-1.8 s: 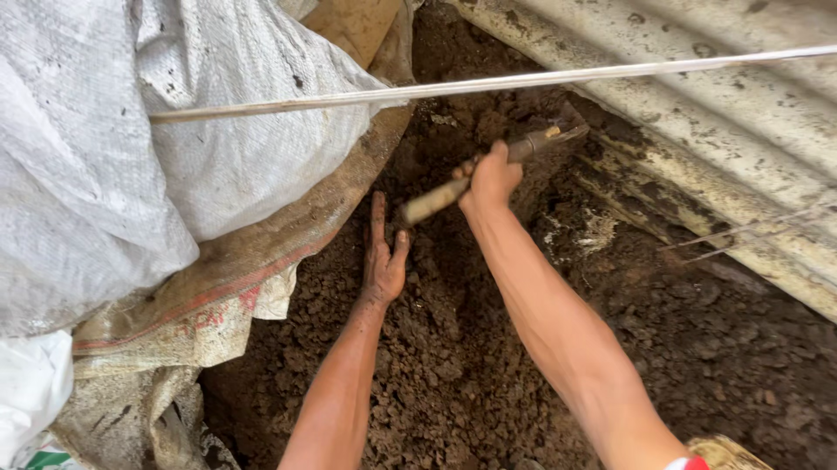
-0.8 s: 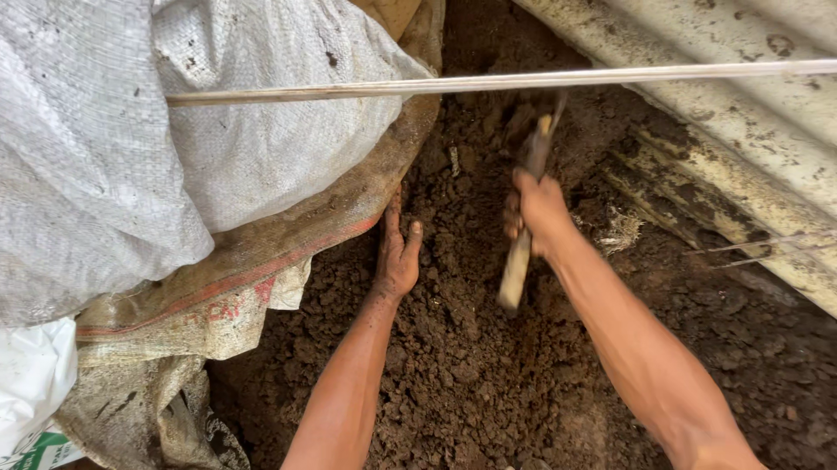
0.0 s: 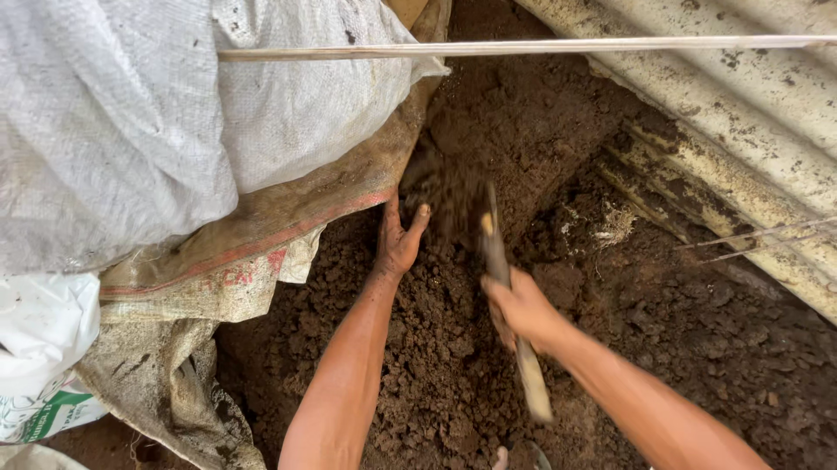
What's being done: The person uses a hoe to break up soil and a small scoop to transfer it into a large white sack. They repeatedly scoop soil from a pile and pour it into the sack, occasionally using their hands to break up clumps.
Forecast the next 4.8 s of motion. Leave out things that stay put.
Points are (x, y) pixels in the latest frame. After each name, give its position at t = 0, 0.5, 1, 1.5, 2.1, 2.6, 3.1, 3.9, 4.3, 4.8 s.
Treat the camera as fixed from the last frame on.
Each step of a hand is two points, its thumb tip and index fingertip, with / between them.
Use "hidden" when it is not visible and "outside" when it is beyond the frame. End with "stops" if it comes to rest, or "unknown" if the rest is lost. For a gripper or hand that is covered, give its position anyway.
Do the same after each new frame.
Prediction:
short hoe with wooden handle: (497, 264) (485, 166) (561, 171) (513, 314) (491, 322) (480, 270) (522, 276) (520, 276) (515, 236) (462, 296)
dirty woven sack with red stripe and print: (268, 242) (268, 242) (268, 242) (268, 242) (268, 242) (268, 242) (268, 242) (268, 242) (268, 242) (248, 228)
left hand: (427, 204)/(396, 178) (439, 220)/(387, 185) (447, 265)/(421, 224) (440, 283)/(433, 249) (428, 270)/(396, 243) (381, 258)/(386, 269) (421, 288)/(408, 263) (444, 307)/(415, 251) (446, 301)/(421, 260) (369, 221)/(327, 172)
right hand: (484, 282)/(490, 290) (472, 177)/(473, 184) (537, 196)/(539, 206) (503, 331)/(506, 336) (480, 344)/(489, 351) (467, 287)/(465, 294) (502, 295)/(506, 307) (494, 301)/(497, 312) (492, 253)/(497, 263) (453, 321)/(460, 328)

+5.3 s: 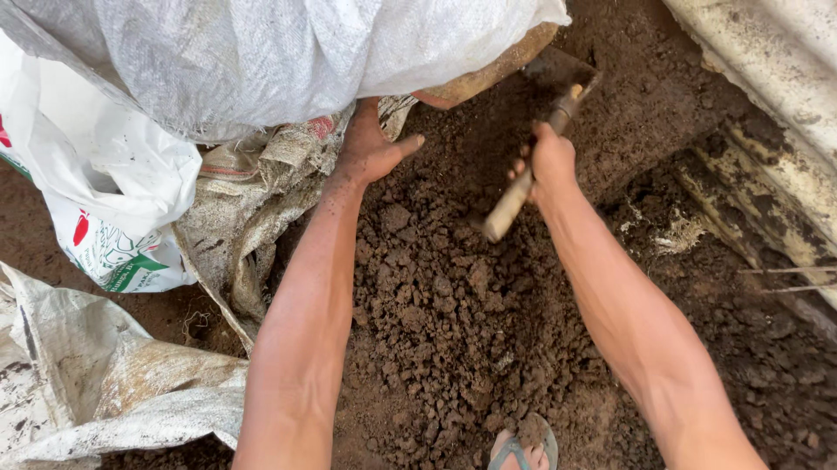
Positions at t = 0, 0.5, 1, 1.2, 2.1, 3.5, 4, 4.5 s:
short hoe with wooden handle: (552, 128) (478, 155) (448, 173) (410, 193) (445, 155) (451, 202) (563, 265) (701, 386)
dirty woven sack with red stripe and print: (314, 133) (302, 142) (306, 134) (302, 127) (306, 129) (331, 145) stops
left hand: (426, 136)/(376, 80) (410, 131)/(384, 107) (343, 183)/(322, 139) (329, 170)/(311, 123) (333, 181)/(315, 133) (422, 220)/(371, 178) (461, 279)/(425, 227) (447, 246)/(473, 215)
right hand: (533, 122)/(530, 127) (462, 172)/(466, 179) (431, 184)/(435, 196) (404, 205)/(407, 215) (431, 150)/(429, 157) (449, 209)/(453, 221) (553, 297)/(569, 289) (677, 418)/(706, 428)

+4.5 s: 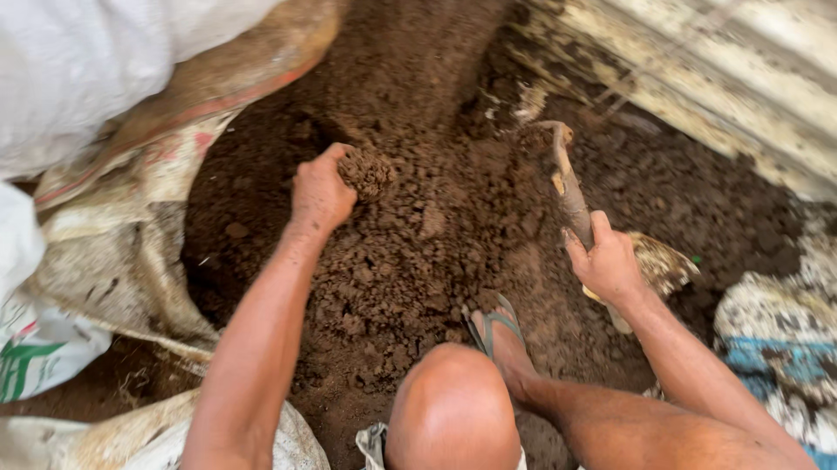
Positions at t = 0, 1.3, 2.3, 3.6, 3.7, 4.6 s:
short hoe with wooden handle: (572, 202) (700, 283) stops
left hand: (339, 189)/(348, 152) (424, 187)/(396, 172) (380, 291)/(398, 258) (377, 270)/(380, 278) (353, 278)/(338, 264) (474, 333)/(441, 309)
right hand: (566, 234)/(586, 230) (589, 267)/(564, 255) (466, 290)/(442, 293) (426, 220)/(426, 207) (416, 215)/(394, 205) (508, 314)/(464, 301)

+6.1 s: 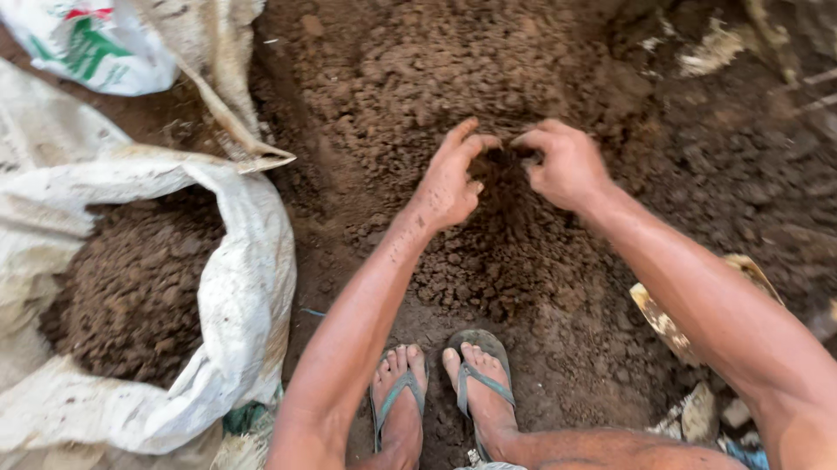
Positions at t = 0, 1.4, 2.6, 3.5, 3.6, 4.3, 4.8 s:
left hand: (482, 143)/(496, 135) (537, 123)/(511, 67) (433, 156)/(442, 143) (421, 223)/(413, 192) (431, 257)/(414, 225) (531, 307)/(570, 299) (485, 194)/(508, 185)
right hand: (531, 160)/(514, 138) (559, 70)/(552, 86) (514, 185)/(484, 163) (499, 324)/(483, 315) (513, 302)/(494, 298) (568, 141)/(564, 142) (564, 287)/(606, 263)

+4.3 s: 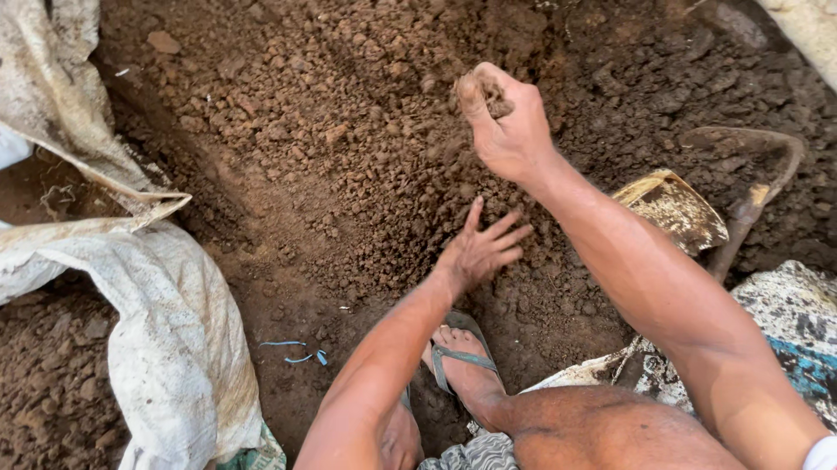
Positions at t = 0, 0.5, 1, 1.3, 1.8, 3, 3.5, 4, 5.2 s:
left hand: (488, 267)/(523, 249) (407, 171)/(427, 155) (389, 161)/(386, 135) (367, 107)/(343, 80) (341, 80)/(320, 71) (489, 217)/(496, 247) (431, 156)/(469, 157) (372, 111)/(323, 84) (373, 171)/(355, 156)
right hand: (462, 96)/(459, 98) (513, 239)/(548, 204) (426, 166)/(417, 148) (428, 111)/(417, 95) (448, 173)/(413, 164) (490, 132)/(508, 106) (458, 167)/(442, 136) (406, 101)/(417, 79) (484, 197)/(453, 195)

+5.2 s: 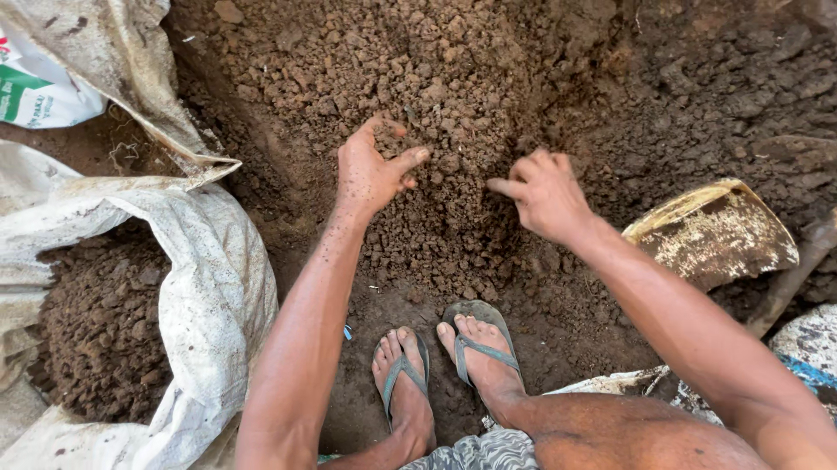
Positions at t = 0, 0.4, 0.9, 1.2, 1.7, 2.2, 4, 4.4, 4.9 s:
left hand: (418, 155)/(401, 138) (403, 147)/(403, 127) (423, 163)/(413, 144) (420, 170)/(418, 156) (410, 153)/(411, 151) (411, 159)/(408, 118) (462, 136)/(460, 113) (451, 121)/(442, 94) (440, 118)/(439, 90)
right hand: (527, 192)/(495, 186) (512, 158)/(492, 147) (430, 170)/(424, 154) (434, 174)/(430, 156) (443, 136)/(433, 128) (432, 123)/(429, 106) outside (519, 83)/(543, 21) (504, 127)/(484, 58)

